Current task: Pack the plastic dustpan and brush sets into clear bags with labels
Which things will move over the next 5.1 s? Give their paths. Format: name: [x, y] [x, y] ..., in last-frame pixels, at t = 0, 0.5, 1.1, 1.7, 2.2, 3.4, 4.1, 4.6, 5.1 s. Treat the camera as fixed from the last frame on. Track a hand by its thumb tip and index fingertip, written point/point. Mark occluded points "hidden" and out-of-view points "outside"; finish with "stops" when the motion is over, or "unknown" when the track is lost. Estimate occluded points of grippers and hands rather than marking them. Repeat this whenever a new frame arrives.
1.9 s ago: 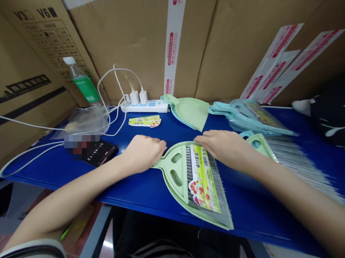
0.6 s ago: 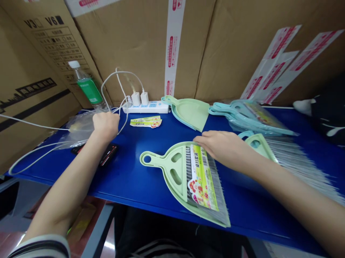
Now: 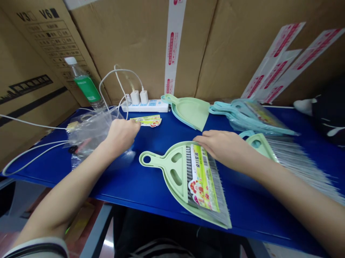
green dustpan and brush set: [190, 178] [190, 178] [191, 178] [191, 178] [191, 178] [199, 172] [199, 170] [188, 171] [187, 171]
yellow-green printed label card: [203, 177] [202, 177] [206, 182] [204, 178] [203, 177] [211, 170] [210, 169] [197, 171] [196, 176]
clear plastic bag: [97, 135] [109, 128] [125, 131] [126, 139] [127, 139] [135, 151] [137, 149] stops
left hand: [129, 130]/[132, 130] [146, 139]/[148, 143] [159, 146]/[162, 150] [141, 128]/[143, 127] [140, 135]/[143, 137] [149, 145]/[135, 148] [149, 140]/[144, 148] [153, 142]/[150, 150] [151, 141]/[149, 149]
right hand: [202, 144]/[200, 148] [202, 143]/[199, 148] [194, 142]/[193, 146] [195, 143]/[189, 143] [203, 143]/[193, 147] [209, 142]/[208, 145] [215, 141]/[213, 144] [198, 136]/[198, 147] [193, 141]/[194, 148]

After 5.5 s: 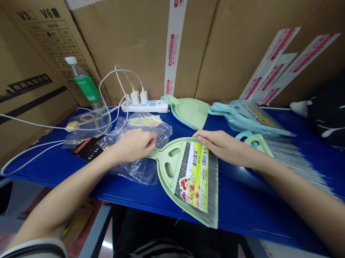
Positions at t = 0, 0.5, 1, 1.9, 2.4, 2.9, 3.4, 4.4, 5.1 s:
green dustpan and brush set: [187, 171] [189, 164] [185, 171] [188, 171] [188, 171] [189, 170] [190, 167] [186, 161] [182, 162]
yellow-green printed label card: [196, 176] [197, 168] [192, 178] [191, 177] [192, 178] [194, 176] [198, 174] [196, 168] [191, 170]
clear plastic bag: [139, 148] [139, 147] [142, 149] [144, 150] [144, 149] [144, 149] [144, 150] [155, 157] [155, 157]
left hand: [151, 141]/[149, 149] [152, 140]/[148, 149] [158, 142]/[152, 151] [164, 145]/[157, 154] [164, 146]/[159, 155] [153, 132]/[147, 138] [127, 132]/[127, 135] [142, 133]/[146, 135] [143, 135]/[147, 132]
right hand: [195, 137]/[195, 147] [201, 131]/[196, 141] [193, 135]/[192, 146] [192, 142]/[193, 144] [191, 142]/[192, 145] [192, 141]/[194, 144] [193, 140]/[196, 143] [194, 135]/[198, 137] [192, 134]/[193, 136]

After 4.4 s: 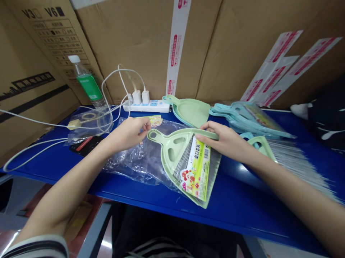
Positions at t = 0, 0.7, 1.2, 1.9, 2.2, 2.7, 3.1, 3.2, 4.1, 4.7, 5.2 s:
green dustpan and brush set: [188, 161] [183, 161] [180, 159] [178, 153] [175, 154] [173, 152] [165, 149] [165, 149] [166, 151] [167, 152] [168, 154]
yellow-green printed label card: [197, 168] [192, 169] [189, 166] [189, 160] [186, 162] [188, 161] [179, 155] [179, 155] [180, 158] [181, 159] [180, 163]
clear plastic bag: [156, 156] [156, 156] [156, 156] [159, 153] [159, 153] [162, 153] [166, 152] [166, 152] [170, 156] [171, 157] [174, 160]
left hand: [144, 132]/[148, 134] [145, 134]/[149, 131] [140, 135]/[146, 132] [138, 133]/[144, 126] [137, 132]/[142, 127] [137, 132]/[143, 127] [131, 134]/[134, 139] [130, 134]/[134, 139] [128, 133]/[134, 134] [129, 132]/[138, 133] [136, 128]/[139, 128]
right hand: [195, 135]/[200, 137] [193, 133]/[195, 135] [193, 131]/[190, 129] [198, 118]/[187, 128] [194, 129]/[186, 132] [194, 135]/[184, 129] [195, 138]/[191, 126] [194, 141]/[191, 126] [198, 147]/[190, 136] [203, 140]/[194, 130] [212, 143]/[204, 142]

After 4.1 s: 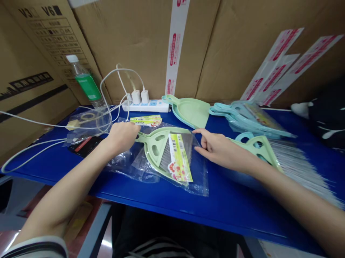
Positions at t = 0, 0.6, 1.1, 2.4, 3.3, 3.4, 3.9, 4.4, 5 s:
clear plastic bag: [170, 156] [171, 157] [173, 160] [173, 161] [173, 161] [173, 161] [173, 161] [176, 161] [178, 162]
left hand: [127, 134]/[133, 134] [128, 132]/[138, 133] [135, 128]/[138, 128] [136, 129]/[139, 129] [139, 129]/[138, 130] [139, 129]/[139, 130] [146, 135]/[150, 136] [162, 182]/[168, 183] [151, 179]/[163, 190]
right hand: [198, 147]/[189, 136] [203, 140]/[194, 130] [212, 143]/[204, 142] [204, 151]/[190, 147] [189, 159]/[185, 146] [189, 158]/[186, 146] [200, 138]/[198, 143] [203, 138]/[191, 137] [201, 137]/[196, 145]

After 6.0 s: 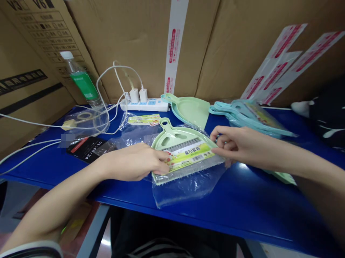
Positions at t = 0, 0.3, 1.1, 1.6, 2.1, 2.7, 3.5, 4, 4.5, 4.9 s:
clear plastic bag: [183, 158] [180, 152] [181, 152] [181, 148] stops
left hand: [150, 164]/[152, 177] [150, 154]/[153, 165] [161, 200]/[165, 180] [155, 165]/[157, 174] [160, 176]/[158, 176] [165, 174]/[166, 181] [163, 164]/[160, 169] [158, 157]/[161, 159] [155, 155]/[159, 157] [156, 157]/[164, 164]
right hand: [209, 149]/[215, 147] [208, 162]/[208, 153] [204, 170]/[206, 171] [198, 168]/[206, 177] [200, 174]/[206, 181] [192, 175]/[197, 181] [192, 168]/[197, 171] [195, 164]/[194, 165] [199, 162]/[199, 159] [208, 160]/[208, 161]

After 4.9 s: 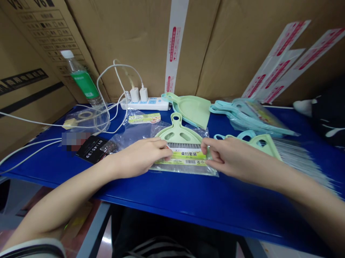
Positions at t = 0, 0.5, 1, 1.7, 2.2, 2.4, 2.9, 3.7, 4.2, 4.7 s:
left hand: [156, 156]/[164, 163] [153, 159]/[175, 166] [156, 158]/[176, 164] [158, 160]/[176, 161] [151, 155]/[163, 161] [142, 152]/[156, 161] [153, 151]/[148, 157] [148, 150]/[152, 147] stops
right hand: [208, 158]/[208, 160] [203, 158]/[216, 165] [210, 158]/[213, 162] [197, 163]/[179, 167] [215, 161]/[199, 167] [219, 158]/[204, 166] [204, 155]/[213, 166] [211, 156]/[213, 161] stops

